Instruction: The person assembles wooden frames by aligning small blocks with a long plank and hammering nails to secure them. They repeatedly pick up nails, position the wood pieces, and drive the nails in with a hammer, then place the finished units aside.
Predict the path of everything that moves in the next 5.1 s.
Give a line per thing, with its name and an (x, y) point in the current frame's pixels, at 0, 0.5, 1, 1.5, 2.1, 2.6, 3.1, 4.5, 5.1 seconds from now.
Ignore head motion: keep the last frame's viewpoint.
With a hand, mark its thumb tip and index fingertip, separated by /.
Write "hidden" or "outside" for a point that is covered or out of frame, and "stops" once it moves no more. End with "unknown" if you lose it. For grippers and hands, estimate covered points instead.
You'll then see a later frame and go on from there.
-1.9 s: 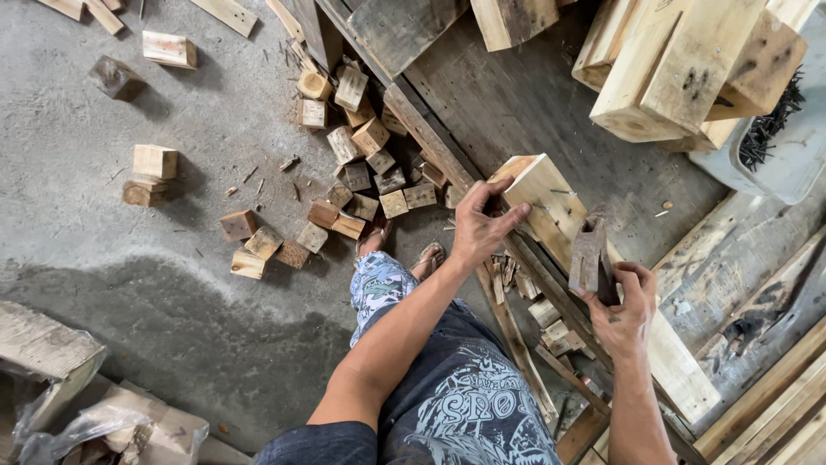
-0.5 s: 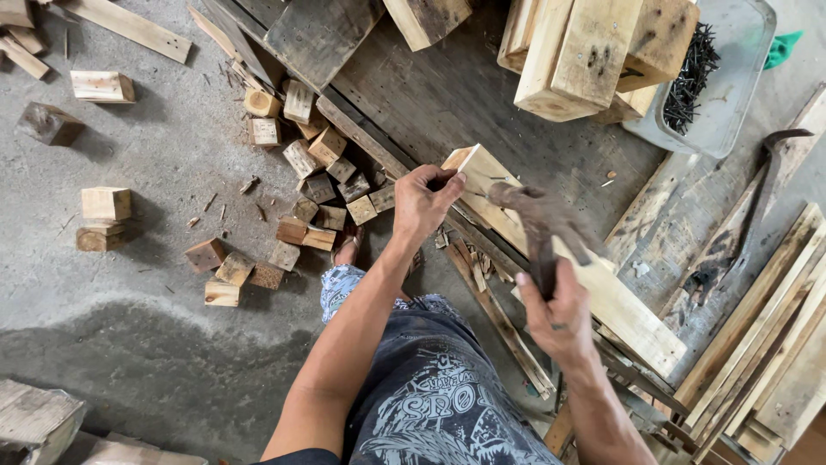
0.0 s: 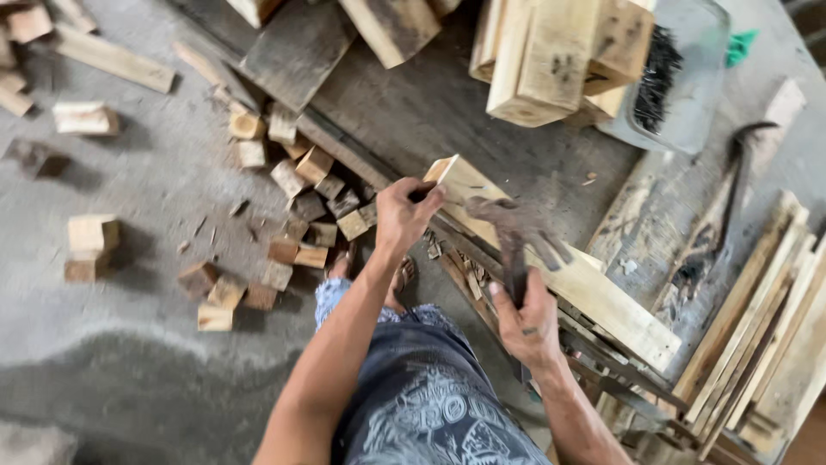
claw hammer: (512, 245) (469, 280) (473, 301) (562, 230) (544, 200) (532, 195) (530, 191) (539, 198) (532, 201)
long pale wooden plank with nails: (558, 262) (554, 262) (556, 263) (548, 259) (545, 260) (545, 254) (543, 248) (548, 257) (550, 258)
left hand: (440, 190)/(431, 191) (437, 187)/(430, 191) (435, 187)/(428, 188) (439, 213)/(431, 186) (444, 213)/(437, 187) (448, 212)/(441, 185) (450, 213)/(444, 172) (441, 226)/(464, 152) (438, 228)/(465, 155)
right hand: (498, 288)/(511, 288) (479, 306)/(489, 279) (483, 323)/(491, 294) (549, 249)/(552, 242) (528, 230)/(540, 203) (502, 262)/(547, 185) (507, 252)/(540, 186) (514, 264)/(547, 203) (510, 263)/(542, 204)

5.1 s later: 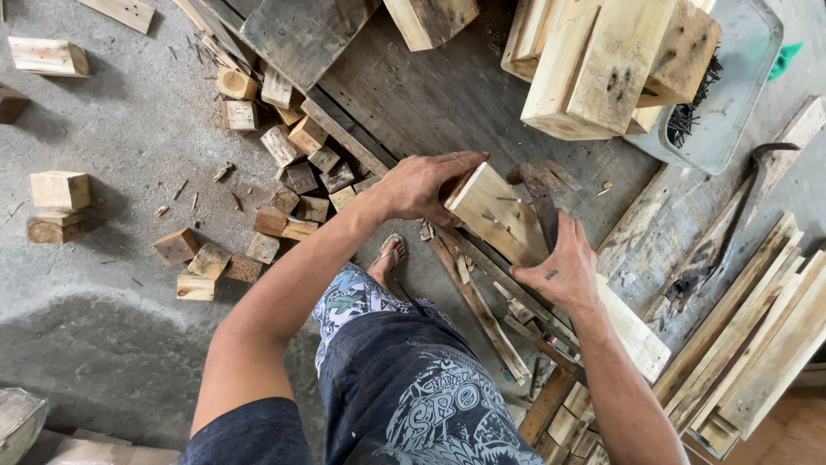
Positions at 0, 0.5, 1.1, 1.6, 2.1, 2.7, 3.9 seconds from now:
claw hammer: (546, 207) (545, 206) (541, 205) (535, 211) (536, 211) (535, 210) (519, 207)
left hand: (445, 227)/(483, 152) (446, 227)/(481, 153) (439, 229)/(480, 154) (438, 233)/(476, 154) (438, 235)/(474, 159) (436, 234)/(473, 156) (460, 182)/(464, 169)
right hand: (515, 269)/(556, 211) (515, 268)/(557, 209) (513, 271)/(558, 211) (508, 274)/(551, 215) (507, 277)/(550, 217) (508, 276)/(550, 215) (494, 273)/(535, 219)

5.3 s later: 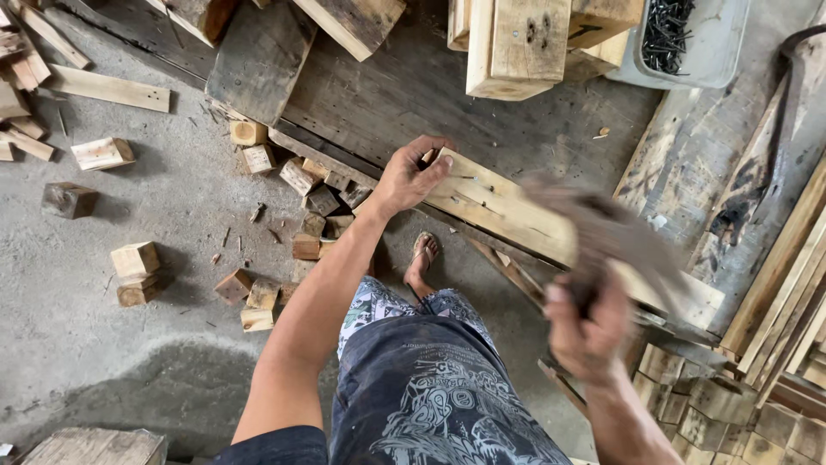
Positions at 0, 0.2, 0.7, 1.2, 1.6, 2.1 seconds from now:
claw hammer: (598, 252) (730, 369) (689, 339) (722, 333) (744, 395) (569, 267)
right hand: (565, 289)/(584, 265) (593, 301)/(595, 293) (771, 404)/(760, 374) (673, 332)/(681, 316) (713, 396)/(731, 352) (526, 279)/(543, 267)

